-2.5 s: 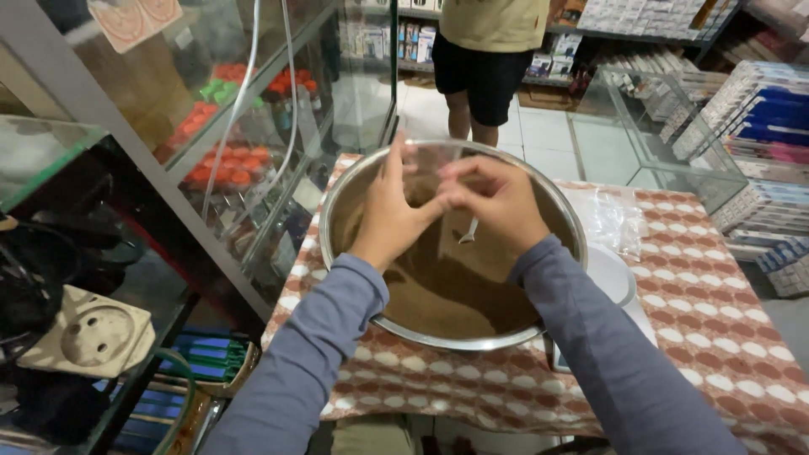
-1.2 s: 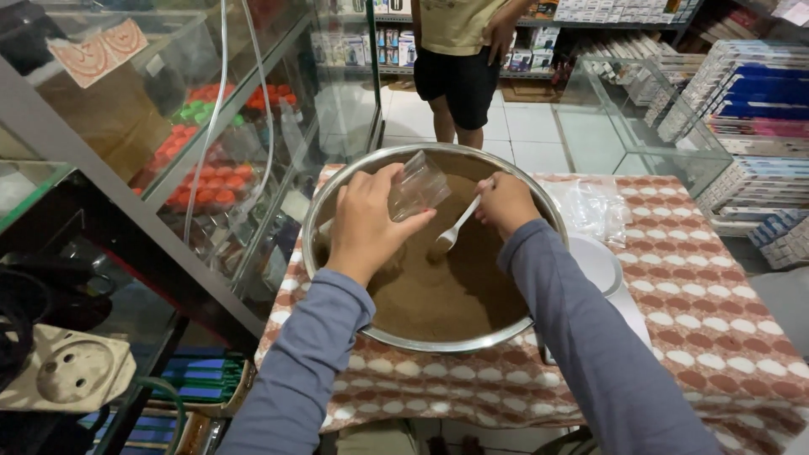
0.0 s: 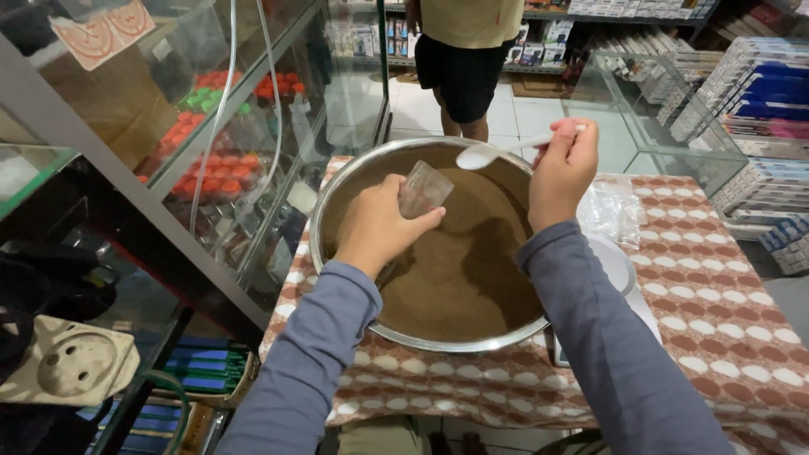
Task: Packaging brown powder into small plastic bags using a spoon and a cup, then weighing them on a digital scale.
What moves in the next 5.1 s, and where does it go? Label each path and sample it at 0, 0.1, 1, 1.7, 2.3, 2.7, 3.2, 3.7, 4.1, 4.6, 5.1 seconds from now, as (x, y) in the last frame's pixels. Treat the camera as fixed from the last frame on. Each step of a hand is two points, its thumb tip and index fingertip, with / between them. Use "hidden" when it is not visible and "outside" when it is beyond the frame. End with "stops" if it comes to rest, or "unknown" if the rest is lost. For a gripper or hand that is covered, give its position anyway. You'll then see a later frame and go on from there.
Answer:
small clear zip bag with red seal: (418, 196) (416, 193) (418, 199) (416, 190) (409, 181) (429, 182) (441, 170) (459, 141) (446, 140) (452, 142) (433, 158)
white plastic spoon: (516, 145) (483, 183) (500, 170) (508, 150) (459, 219) stops
left hand: (444, 218)/(403, 191) (446, 210)/(403, 186) (441, 223)/(399, 195) (445, 207)/(400, 187) (419, 172)/(383, 148) (405, 176)/(400, 178) (390, 178)/(410, 200) (403, 211)/(404, 197) (419, 200)/(400, 180) (419, 191)/(413, 180) (419, 178)/(411, 158)
right hand: (576, 125)/(557, 132) (521, 149)/(515, 151) (544, 142)/(535, 149) (557, 123)/(539, 133) (421, 204)/(426, 199) (446, 188)/(449, 184) (467, 163)/(467, 163) (488, 146)/(487, 149) (475, 151)/(473, 151) (480, 150)/(478, 151) (462, 160)/(460, 160)

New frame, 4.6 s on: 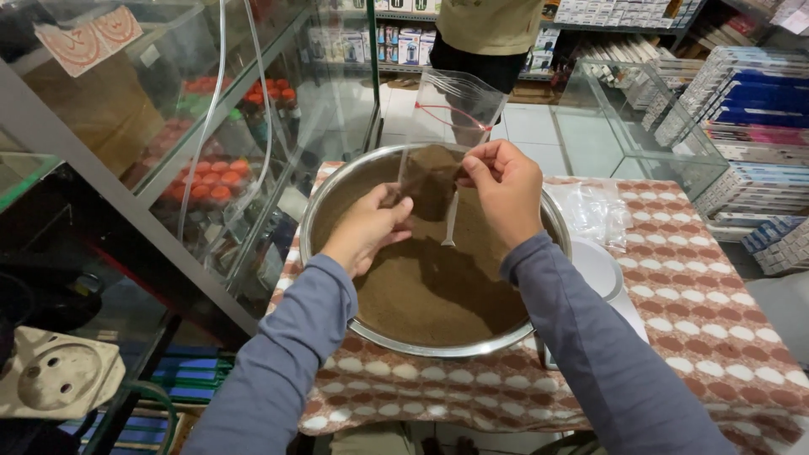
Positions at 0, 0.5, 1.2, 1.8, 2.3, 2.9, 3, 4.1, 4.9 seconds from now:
small clear zip bag with red seal: (442, 149) (426, 164) (580, 128) (613, 241) (612, 242) (613, 239) (613, 240) (446, 187) (433, 155)
left hand: (411, 198)/(404, 187) (410, 185)/(402, 165) (385, 184)/(382, 207) (393, 194)/(387, 205) (391, 196)/(386, 205) (392, 197)/(388, 208) (391, 197)/(389, 208) (413, 198)/(420, 213) (393, 181)/(392, 190)
right hand: (470, 157)/(468, 158) (453, 167)/(451, 167) (616, 133)/(626, 131) (654, 245)/(652, 244) (646, 244)/(641, 239) (650, 238)/(641, 235) (651, 237)/(642, 235) (432, 154)/(435, 166) (453, 159)/(451, 141)

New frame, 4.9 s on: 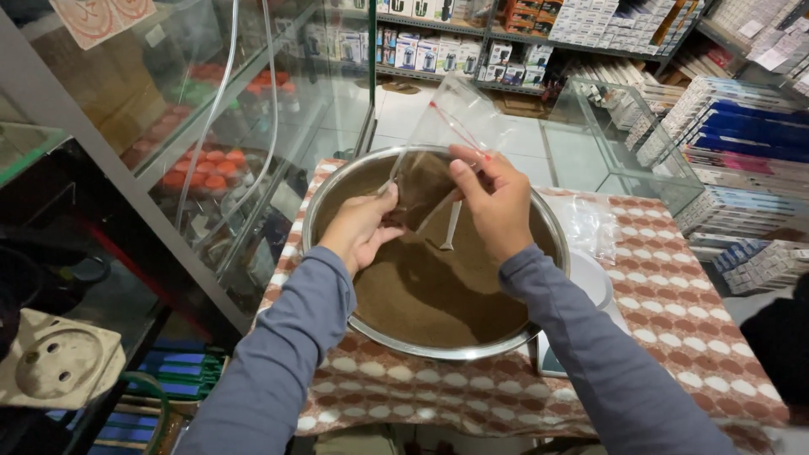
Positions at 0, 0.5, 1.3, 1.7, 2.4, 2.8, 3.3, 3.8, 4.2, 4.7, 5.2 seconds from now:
small clear zip bag with red seal: (437, 158) (458, 153) (424, 169) (462, 159) (620, 253) (604, 257) stops
left hand: (396, 182)/(394, 191) (409, 197)/(401, 192) (395, 176)/(398, 174) (395, 173)/(399, 164) (392, 184)/(400, 185) (395, 188)/(401, 188) (394, 187)/(400, 188) (384, 187)/(394, 181) (391, 183)/(397, 184) stops
right hand: (462, 163)/(460, 145) (479, 149)/(477, 135) (445, 175)/(450, 170) (491, 160)/(489, 161) (656, 259)/(658, 258) (636, 264)/(636, 263) (642, 259)/(638, 252) (744, 285)/(702, 284) (698, 293)/(676, 298) (710, 280)/(689, 288) (724, 239)/(729, 219)

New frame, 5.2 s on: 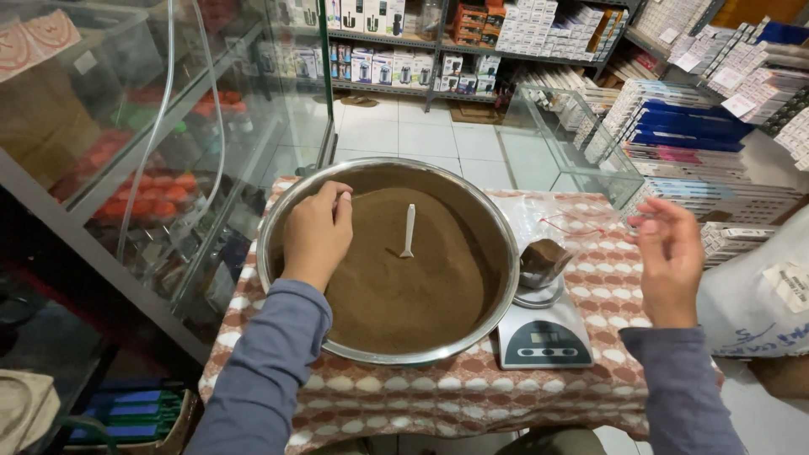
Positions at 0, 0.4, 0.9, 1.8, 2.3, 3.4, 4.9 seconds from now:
small clear zip bag with red seal: (555, 248) (555, 248) (567, 231) (363, 195) (373, 191) stops
white plastic spoon: (410, 231) (410, 231) (410, 231) (410, 231) (445, 172) (426, 169) (457, 164)
left hand: (344, 196)/(349, 195) (344, 194)/(349, 195) (346, 194)/(350, 194) (373, 211)/(324, 155) (370, 216)/(352, 157) (366, 225)/(347, 162) (368, 222)/(339, 163)
right hand: (646, 222)/(649, 204) (587, 226)/(585, 211) (601, 194)/(603, 198) (439, 139)/(421, 132) (485, 147)/(473, 151) (456, 156)/(445, 155) (489, 155)/(486, 154)

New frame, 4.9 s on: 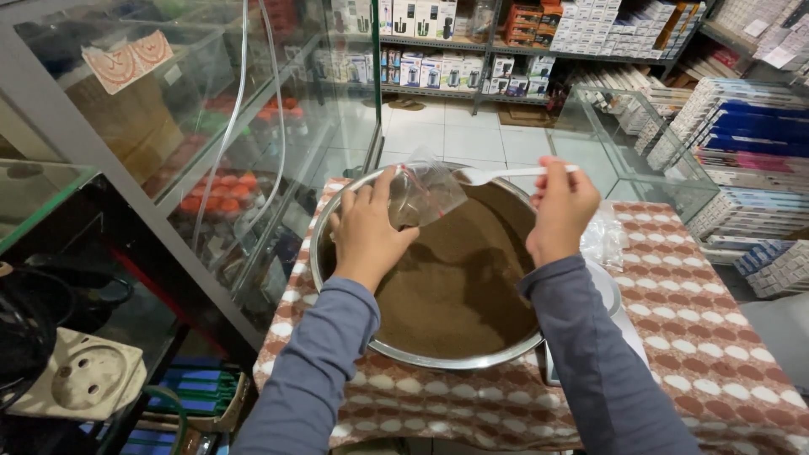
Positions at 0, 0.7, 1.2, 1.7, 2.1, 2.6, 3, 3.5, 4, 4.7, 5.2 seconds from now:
small clear zip bag with red seal: (420, 200) (421, 210) (425, 214) (444, 205) (578, 161) (616, 254) stops
white plastic spoon: (512, 173) (437, 257) stops
left hand: (417, 229)/(391, 170) (440, 237)/(389, 180) (387, 192)/(395, 191) (411, 198)/(415, 192) (409, 196)/(409, 204) (404, 198)/(405, 206) (403, 198)/(406, 204) (403, 199)/(406, 204) (404, 197)/(406, 198) stops
right hand: (546, 164)/(542, 162) (440, 204)/(445, 203) (452, 196)/(454, 192) (477, 188)/(478, 186) (619, 147)/(627, 147) (654, 244)/(659, 244) (647, 251)/(651, 248) (646, 256)/(644, 247) (741, 268)/(700, 269) (717, 291)/(686, 292) (698, 241)/(679, 235)

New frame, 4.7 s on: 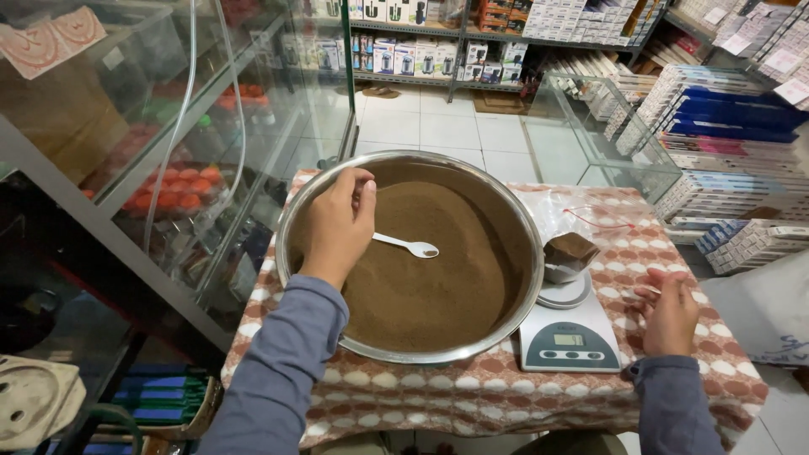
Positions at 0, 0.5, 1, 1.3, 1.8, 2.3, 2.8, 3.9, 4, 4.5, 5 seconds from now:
small clear zip bag with red seal: (579, 240) (579, 240) (618, 208) (480, 187) (398, 211) (399, 216) (403, 210) (398, 219) (398, 222) (396, 219) (402, 224)
left hand: (369, 185)/(372, 184) (371, 187)/(373, 186) (371, 187)/(377, 187) (359, 173)/(374, 158) (385, 183)/(377, 192) (371, 175)/(377, 180) (393, 186)/(390, 180) (395, 191)/(392, 185) stops
right hand: (679, 270)/(651, 272) (661, 223)/(644, 217) (668, 174)/(674, 175) (516, 127)/(520, 127) (421, 173)/(422, 166) (411, 185)/(411, 176) (418, 175)/(416, 173) (405, 186)/(407, 187) (397, 193)/(401, 191) (409, 181)/(409, 183) (394, 199)/(401, 192)

